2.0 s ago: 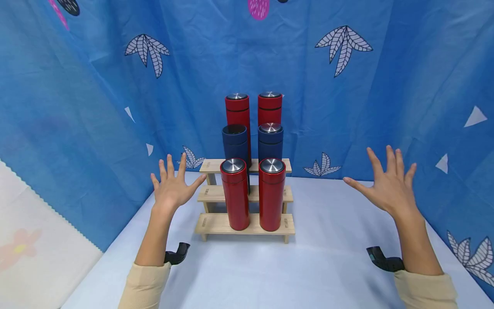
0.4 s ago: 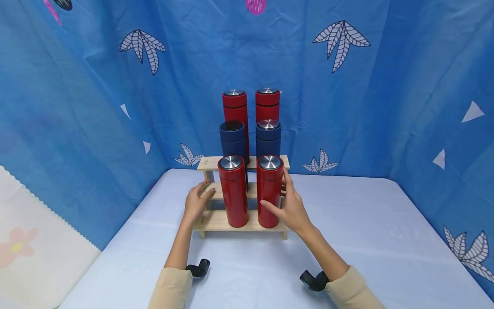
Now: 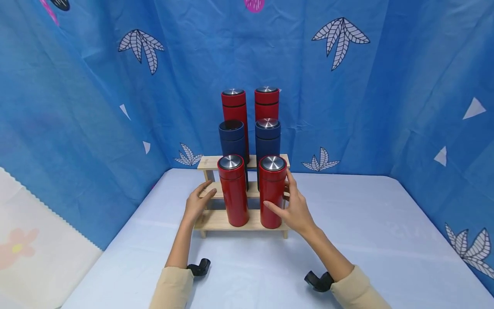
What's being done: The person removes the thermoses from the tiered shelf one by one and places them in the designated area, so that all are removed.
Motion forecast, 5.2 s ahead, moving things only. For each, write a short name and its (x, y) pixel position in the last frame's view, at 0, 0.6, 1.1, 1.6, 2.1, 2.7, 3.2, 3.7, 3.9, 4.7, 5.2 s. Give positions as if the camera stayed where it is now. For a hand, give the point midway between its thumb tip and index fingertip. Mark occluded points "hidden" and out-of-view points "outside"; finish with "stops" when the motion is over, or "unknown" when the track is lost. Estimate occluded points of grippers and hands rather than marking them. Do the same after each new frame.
red thermos with steel lid: (272, 192) (311, 196) (322, 173) (313, 173) stops
red thermos with steel lid: (234, 191) (234, 191) (234, 191) (234, 191) (234, 191) (234, 191) (234, 191) (234, 191) (234, 191) (240, 198) (275, 205)
right hand: (276, 187) (316, 192) (328, 167) (319, 165) (316, 167) (318, 176) (300, 180) (247, 188) (241, 192) (243, 202) (280, 211)

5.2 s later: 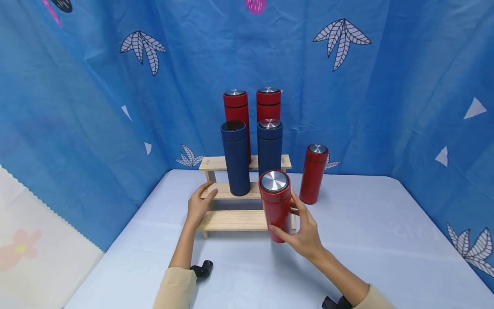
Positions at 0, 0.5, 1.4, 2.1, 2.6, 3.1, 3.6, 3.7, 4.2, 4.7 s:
red thermos with steel lid: (277, 206) (340, 176) (348, 172) (347, 176) stops
right hand: (283, 212) (343, 182) (352, 173) (351, 177) (352, 177) (336, 165) (289, 158) (282, 159) (270, 166) (277, 171)

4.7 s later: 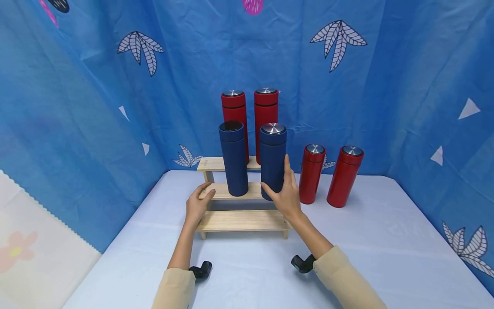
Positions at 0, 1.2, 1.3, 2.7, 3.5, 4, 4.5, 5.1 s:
blue thermos with steel lid: (272, 162) (385, 164) (387, 166) (379, 178) stops
right hand: (274, 171) (384, 174) (387, 175) (383, 187) (351, 168) (289, 149) (246, 152) (236, 162)

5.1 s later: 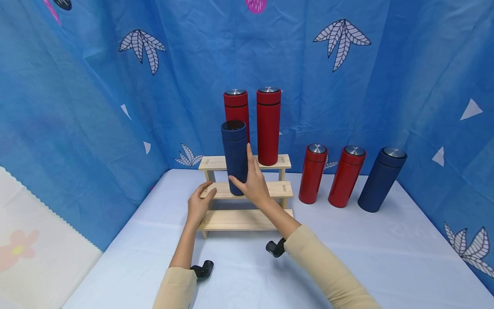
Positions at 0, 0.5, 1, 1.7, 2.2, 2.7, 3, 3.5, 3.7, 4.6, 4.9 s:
blue thermos with black top: (236, 158) (246, 166) (297, 173) (378, 187) (389, 199) stops
right hand: (238, 162) (249, 172) (301, 183) (381, 195) (394, 205) (396, 207) (397, 205) (381, 198) (344, 186) (278, 127) (273, 131)

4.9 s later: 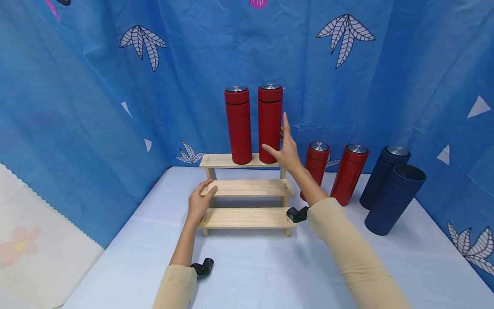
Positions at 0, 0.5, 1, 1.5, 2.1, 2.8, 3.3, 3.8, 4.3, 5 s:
red thermos with steel lid: (269, 124) (275, 129) (300, 151) (355, 178) (357, 195) stops
right hand: (274, 129) (278, 136) (305, 163) (357, 191) (361, 204) (362, 207) (349, 201) (284, 176) (253, 131) (242, 121)

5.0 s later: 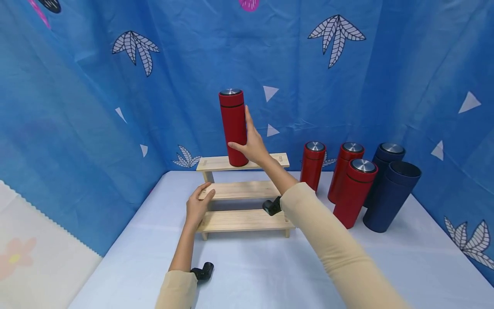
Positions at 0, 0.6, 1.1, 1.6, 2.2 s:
red thermos with steel lid: (235, 128) (240, 131) (273, 150) (319, 166) (316, 190)
right hand: (237, 123) (241, 130) (278, 152) (324, 170) (322, 191)

